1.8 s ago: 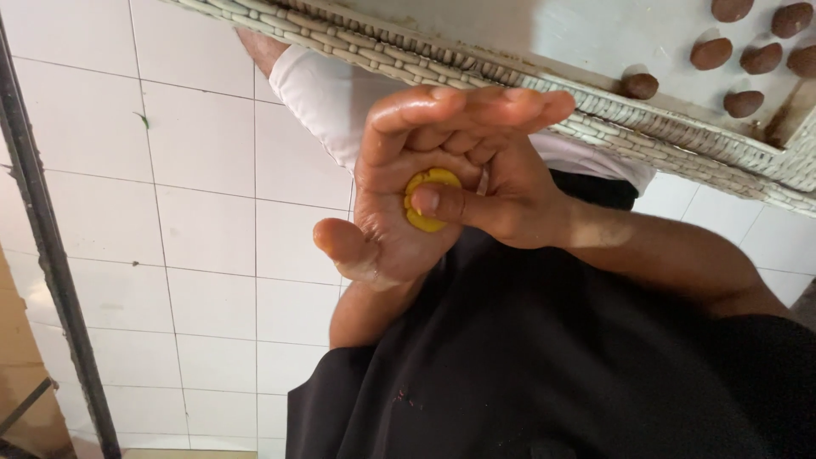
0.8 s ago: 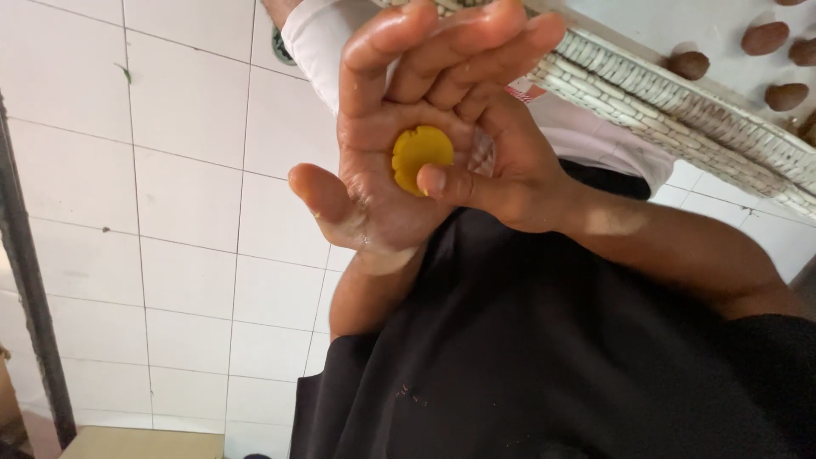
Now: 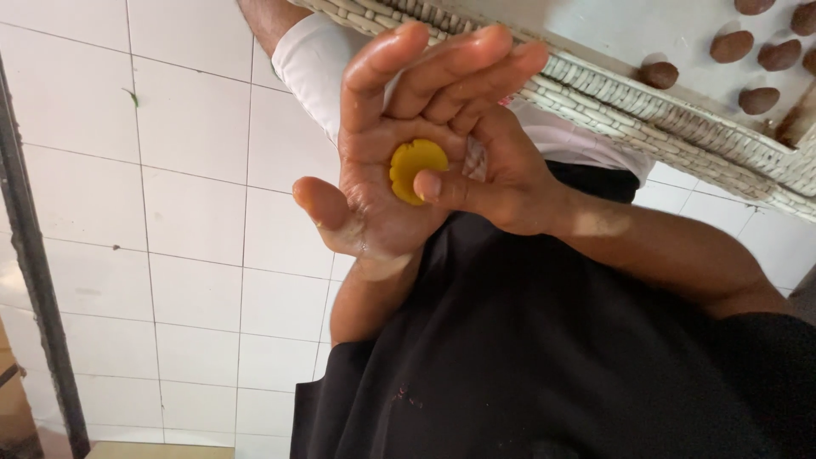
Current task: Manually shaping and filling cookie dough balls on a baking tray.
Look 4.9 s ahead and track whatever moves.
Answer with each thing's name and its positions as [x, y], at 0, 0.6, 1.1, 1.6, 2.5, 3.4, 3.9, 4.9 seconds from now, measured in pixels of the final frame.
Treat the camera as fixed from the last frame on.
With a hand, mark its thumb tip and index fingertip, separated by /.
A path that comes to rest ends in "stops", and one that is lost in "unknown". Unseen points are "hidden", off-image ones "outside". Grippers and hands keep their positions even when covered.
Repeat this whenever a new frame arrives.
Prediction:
yellow dough piece: [418, 171] [442, 169] [561, 77] [687, 7] outside outside outside outside
left hand: [289, 184]/[418, 32] [326, 182]/[469, 36] [442, 23]/outside outside outside unknown
right hand: [430, 185]/[408, 119] [440, 174]/[427, 122] [549, 102]/[563, 8] [603, 51]/outside [633, 17]/outside [654, 10]/outside outside outside

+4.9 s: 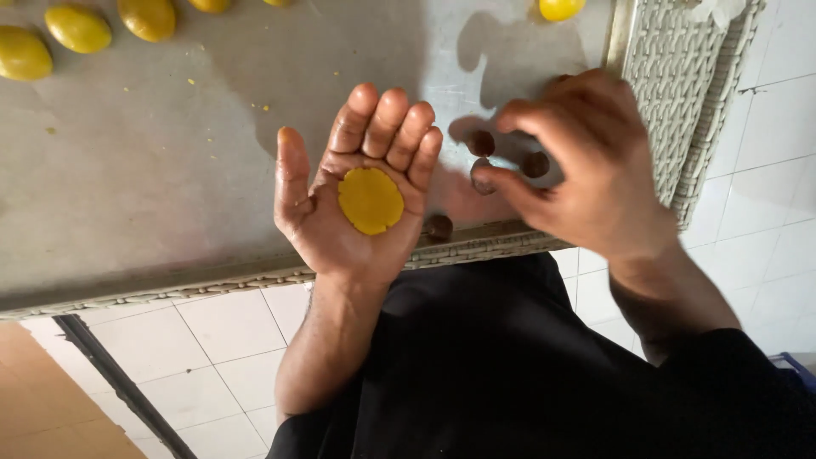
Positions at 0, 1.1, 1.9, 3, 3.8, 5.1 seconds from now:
yellow dough piece: [371, 200] [281, 255] [380, 194] [404, 208] [447, 171] [449, 178]
brown filling ball: [481, 143] [541, 178] [436, 202] [404, 207] hidden [441, 166]
left hand: [282, 137]/[365, 97] [286, 301]/[402, 239] [241, 132]/[389, 21] [300, 143]/[436, 50] [404, 197]/[366, 96] [424, 200]/[422, 149]
right hand: [469, 168]/[505, 126] [535, 198]/[588, 169] [435, 224]/[471, 209] [401, 258]/[426, 222] [464, 192]/[463, 131] [453, 212]/[490, 163]

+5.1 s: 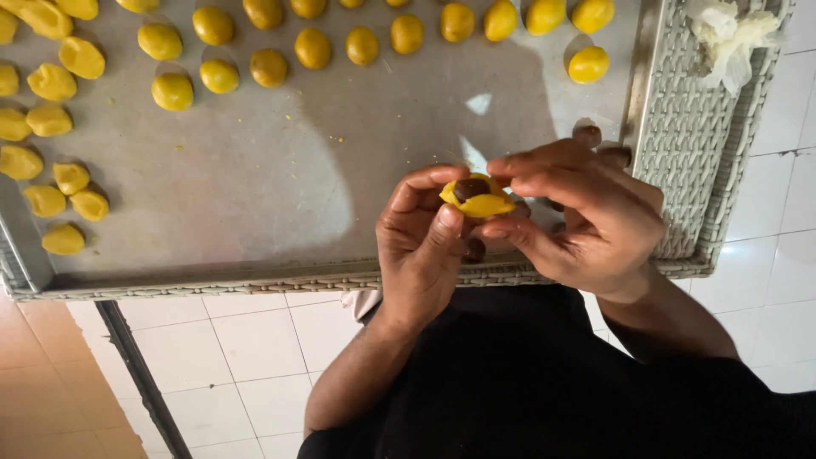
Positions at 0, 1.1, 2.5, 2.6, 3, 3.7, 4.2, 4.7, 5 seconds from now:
yellow dough piece: [477, 199] [484, 211] [489, 206] [489, 206] [486, 213] [495, 221] [495, 211] [507, 195] [496, 197]
brown filling ball: [471, 189] [472, 211] hidden hidden hidden hidden hidden [504, 197] [493, 200]
left hand: [455, 216]/[454, 173] [487, 234]/[467, 202] [490, 228]/[473, 203] [491, 227]/[471, 202] [484, 232]/[473, 198] [478, 237]/[469, 205] [479, 232]/[471, 197] [498, 222]/[470, 209] [476, 214]/[464, 222]
right hand: [479, 228]/[513, 187] [494, 223]/[516, 184] [501, 224]/[562, 195] [502, 217]/[558, 194] [479, 229]/[511, 225] [491, 248]/[528, 202] [486, 239]/[512, 207] [524, 212]/[538, 173] [510, 216]/[516, 177]

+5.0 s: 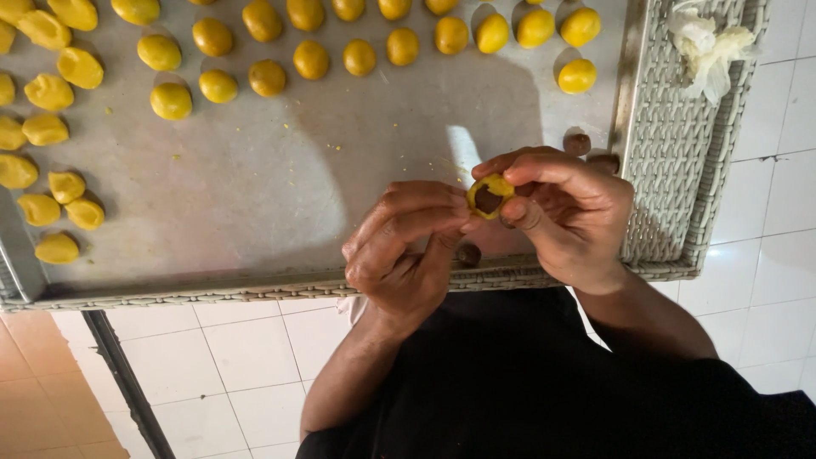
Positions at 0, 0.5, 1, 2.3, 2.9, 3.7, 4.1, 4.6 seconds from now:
yellow dough piece: [490, 196] [481, 186] [478, 192] [475, 191] [491, 201] [486, 212] stops
brown filling ball: [487, 199] [481, 198] [478, 197] hidden hidden hidden hidden [500, 212]
left hand: [471, 213]/[460, 220] [484, 212]/[461, 197] [484, 217]/[467, 176] [457, 204]/[462, 169] [471, 214]/[479, 179] [474, 222]/[476, 182] [479, 222]/[475, 186] [483, 227]/[476, 184]
right hand: [503, 214]/[509, 177] [490, 203]/[492, 177] [488, 209]/[501, 184] [482, 216]/[517, 187] [477, 218]/[513, 193] [469, 236]/[506, 207] [467, 213]/[502, 218] [482, 213]/[499, 190]

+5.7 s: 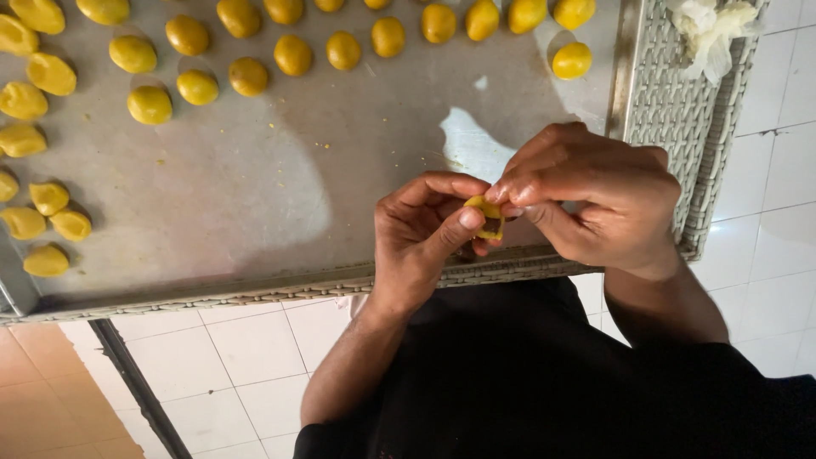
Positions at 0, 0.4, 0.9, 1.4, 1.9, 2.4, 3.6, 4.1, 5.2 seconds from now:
yellow dough piece: [483, 217] [484, 206] [481, 199] [482, 205] [476, 187] [475, 193] [458, 205] [472, 210] [464, 206]
brown filling ball: [490, 224] [488, 214] [484, 207] [479, 200] [475, 193] [484, 197] hidden hidden [461, 205]
left hand: [478, 219]/[480, 195] [476, 205]/[471, 188] [477, 206]/[475, 185] [481, 209]/[479, 194] [485, 214]/[472, 175] [476, 207]/[467, 181] [461, 219]/[453, 185] [466, 225]/[453, 182] [470, 234]/[445, 201]
right hand: [502, 191]/[517, 196] [502, 186]/[510, 196] [494, 194]/[525, 185] [497, 196]/[528, 180] [500, 196]/[539, 180] [497, 210]/[534, 178] [448, 227]/[477, 209] [455, 227]/[487, 207] [469, 229]/[496, 212]

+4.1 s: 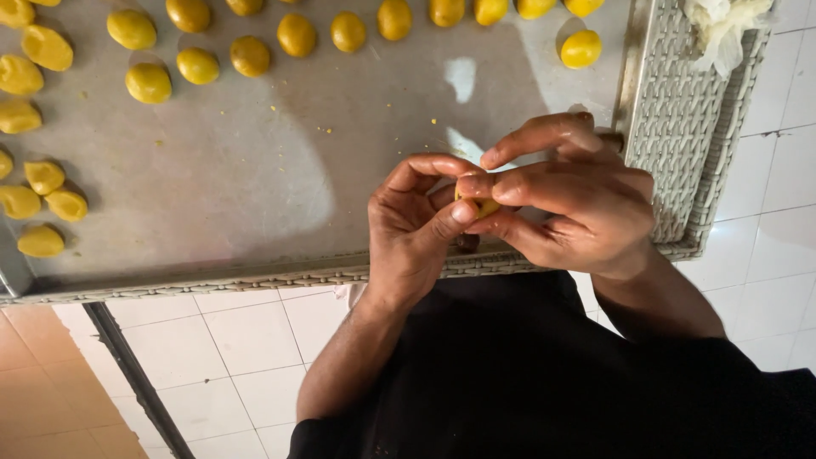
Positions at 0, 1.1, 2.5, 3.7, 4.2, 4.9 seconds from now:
left hand: [469, 214]/[457, 170] [474, 222]/[449, 189] [468, 218]/[451, 178] [451, 199]/[463, 174] [472, 215]/[462, 173] [466, 208]/[456, 172]
right hand: [458, 216]/[492, 195] [472, 218]/[500, 201] [492, 204]/[531, 201] [493, 201]/[532, 177] [489, 197]/[527, 168] [488, 206]/[526, 157]

